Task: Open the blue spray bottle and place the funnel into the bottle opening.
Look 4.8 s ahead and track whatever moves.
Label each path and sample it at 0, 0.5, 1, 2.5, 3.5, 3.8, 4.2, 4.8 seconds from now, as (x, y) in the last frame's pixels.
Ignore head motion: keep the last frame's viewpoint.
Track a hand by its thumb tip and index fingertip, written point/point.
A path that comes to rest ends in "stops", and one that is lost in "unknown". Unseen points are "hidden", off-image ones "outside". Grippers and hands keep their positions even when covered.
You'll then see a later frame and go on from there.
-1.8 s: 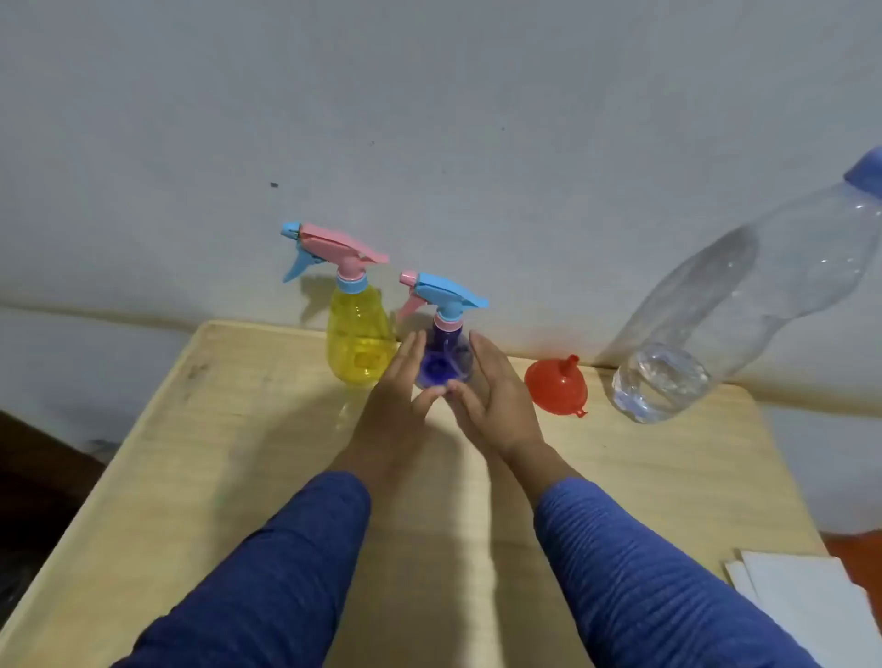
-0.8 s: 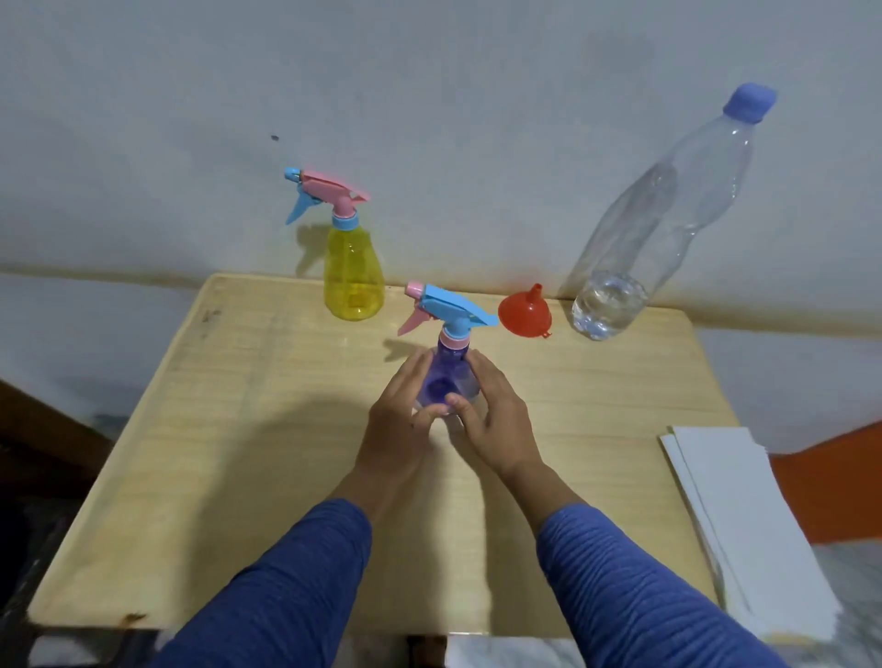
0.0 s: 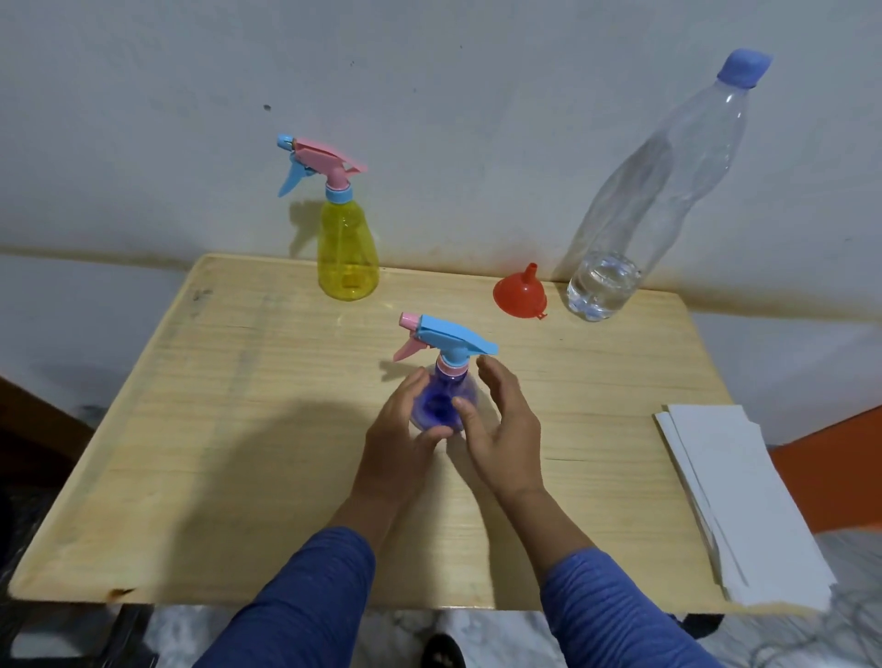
blue spray nozzle with pink trigger: (449, 340) (446, 336) (445, 336) (453, 349) (456, 342) (453, 347) (451, 342) (501, 164)
right hand: (457, 398)/(479, 358) (441, 373)/(461, 328) (438, 365)/(456, 322) (443, 378)/(460, 314) (453, 378)/(457, 310) (449, 372)/(473, 297) (454, 364)/(464, 298) (507, 205)/(550, 127)

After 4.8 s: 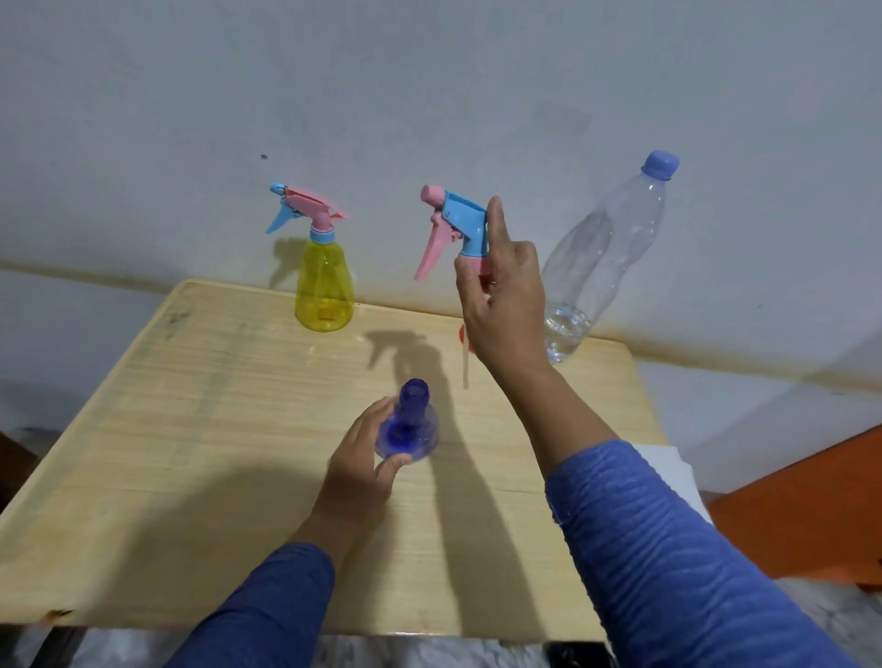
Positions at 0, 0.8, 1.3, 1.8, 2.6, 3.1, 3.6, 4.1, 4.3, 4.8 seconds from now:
blue spray bottle body: (408, 426) (417, 421) (431, 410) (434, 408) (410, 425) stops
blue spray nozzle with pink trigger: (464, 223) (463, 412) stops
red funnel: (464, 336) (464, 336) (488, 330) (483, 325) (460, 334) (432, 354) (418, 366) (412, 370) (413, 368) (421, 363)
left hand: (403, 460)/(393, 404) (419, 446)/(413, 409) (427, 450)/(398, 395) (426, 443)/(400, 397) (412, 447)/(388, 398) stops
right hand: (466, 258)/(503, 199) (472, 411)/(489, 379) (475, 342)/(508, 313) (464, 339)/(488, 305) (468, 343)/(473, 298) (448, 367)/(445, 322) (422, 397)/(414, 369) (423, 399)/(418, 380) (422, 402)/(419, 385) (527, 318)/(533, 285)

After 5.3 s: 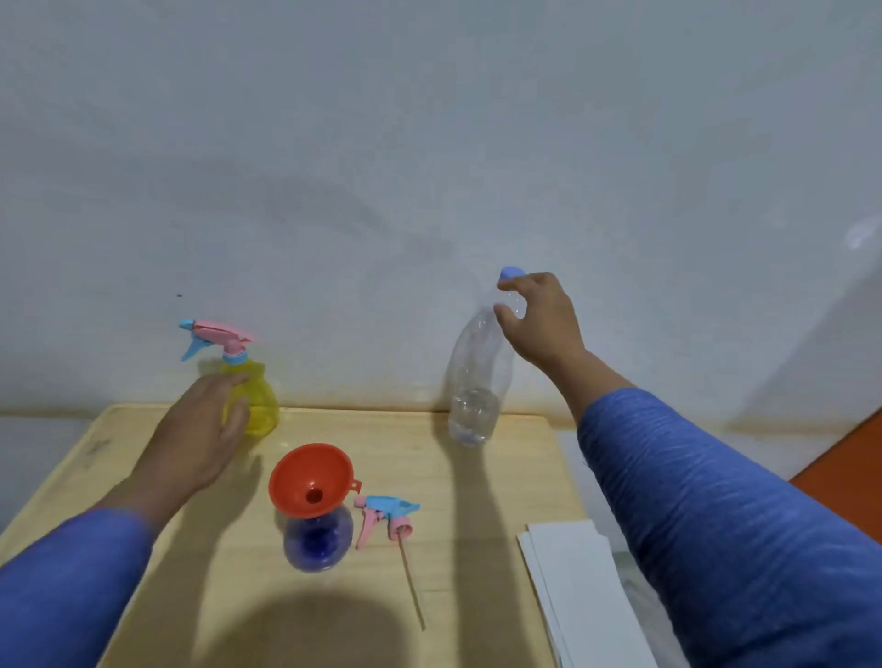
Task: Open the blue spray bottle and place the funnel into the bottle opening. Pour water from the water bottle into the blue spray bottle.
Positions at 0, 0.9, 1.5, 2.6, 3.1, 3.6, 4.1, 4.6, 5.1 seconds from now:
blue spray bottle body: (317, 539) (317, 539) (317, 539) (317, 539) (317, 539) (317, 539) (317, 539) (317, 539) (324, 515)
clear plastic water bottle: (485, 365) (499, 364) (513, 441) (521, 497) (527, 494) (522, 487) (525, 487) (477, 475) (451, 491)
blue water bottle cap: (511, 275) (521, 285) (559, 337) (563, 403) (635, 377) (568, 569) (558, 582) (548, 595) (548, 595)
left hand: (240, 409)/(246, 382) (530, 325)/(499, 295) (563, 392)/(533, 345) (559, 459)/(525, 396) (557, 454)/(532, 393) (540, 451)/(522, 402) (547, 459)/(526, 405) (462, 455)/(434, 416) (338, 546)/(282, 522)
right hand: (499, 305)/(499, 282) (511, 294)/(521, 277) (532, 344)/(550, 329) (573, 405)/(536, 392) (620, 386)/(618, 359) (563, 574)/(564, 551) (531, 517)/(610, 451) (451, 493)/(501, 400) (407, 506)/(385, 398)

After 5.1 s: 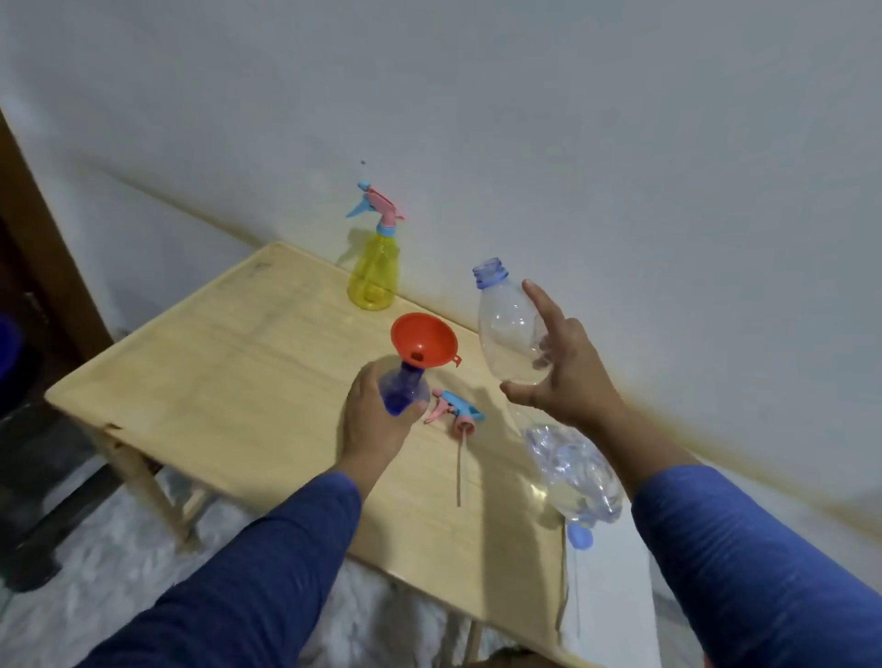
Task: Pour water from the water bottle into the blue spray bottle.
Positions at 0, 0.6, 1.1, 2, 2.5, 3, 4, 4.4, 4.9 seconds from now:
clear plastic water bottle: (540, 393) (550, 405) (551, 401) (558, 393) (548, 400) (575, 375) (587, 380) stops
left hand: (424, 400)/(387, 364) (415, 403)/(401, 373) (415, 402)/(399, 374) (415, 402)/(400, 373) (414, 402)/(399, 372) (415, 404)/(404, 374) (407, 407)/(402, 381) (402, 404)/(398, 373) (403, 403)/(402, 374)
right hand: (501, 384)/(527, 280) (515, 418)/(490, 318) (525, 416)/(485, 322) (532, 413)/(487, 322) (515, 405)/(498, 307) (546, 360)/(631, 286) (580, 377)/(690, 356) (441, 381)/(455, 351) (437, 371)/(433, 357)

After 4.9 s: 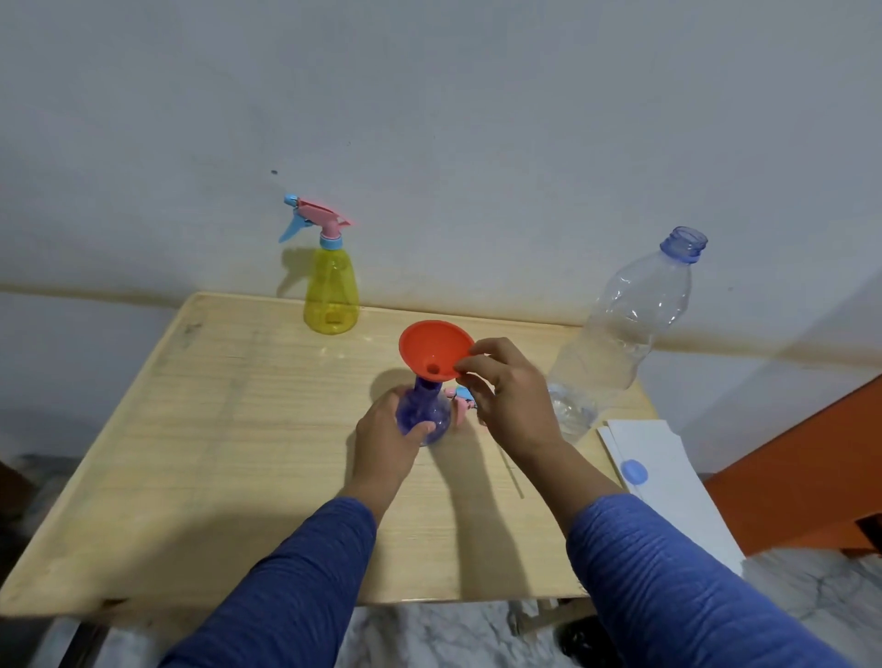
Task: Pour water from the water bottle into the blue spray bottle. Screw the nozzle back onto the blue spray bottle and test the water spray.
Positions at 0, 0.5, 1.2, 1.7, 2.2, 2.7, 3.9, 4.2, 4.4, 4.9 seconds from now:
blue spray nozzle with pink trigger: (464, 398) (464, 398) (464, 398) (464, 398) (466, 400) (480, 332) (470, 255) (437, 337) (436, 346) (435, 348)
red funnel: (436, 350) (440, 345) (463, 318) (468, 340) (474, 350) stops
left hand: (430, 422)/(416, 392) (431, 423)/(417, 390) (431, 427)/(423, 389) (447, 410)/(435, 386) (440, 420)/(411, 385) (427, 428)/(416, 386) stops
right hand: (467, 381)/(457, 369) (465, 369)/(460, 358) (478, 321)/(470, 316) (471, 346)/(463, 343) (476, 396)/(479, 369) (495, 331)/(520, 295) (476, 279)/(491, 234) (440, 355)/(445, 318) (433, 366)/(442, 332) (426, 371)/(435, 307)

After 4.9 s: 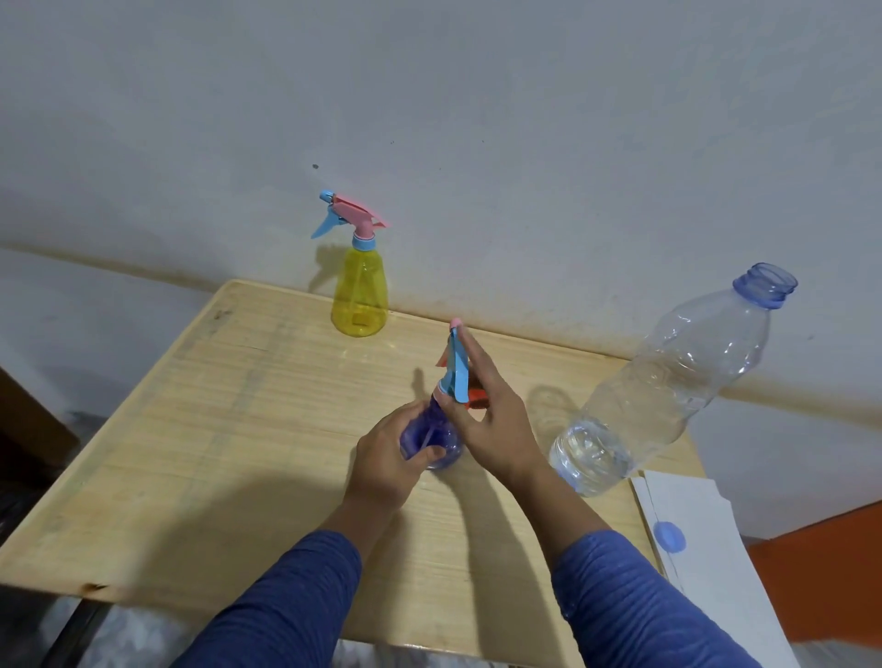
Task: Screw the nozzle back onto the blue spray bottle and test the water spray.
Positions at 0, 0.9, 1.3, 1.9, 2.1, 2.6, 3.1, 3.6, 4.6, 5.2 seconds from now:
right hand: (441, 392)/(458, 323) (441, 393)/(440, 343) (441, 393)/(437, 343) (439, 393)/(452, 340) (446, 409)/(440, 352) (442, 394)/(456, 344) (440, 392)/(453, 347) (440, 395)/(455, 349) (437, 397)/(447, 347) (430, 393)/(459, 343)

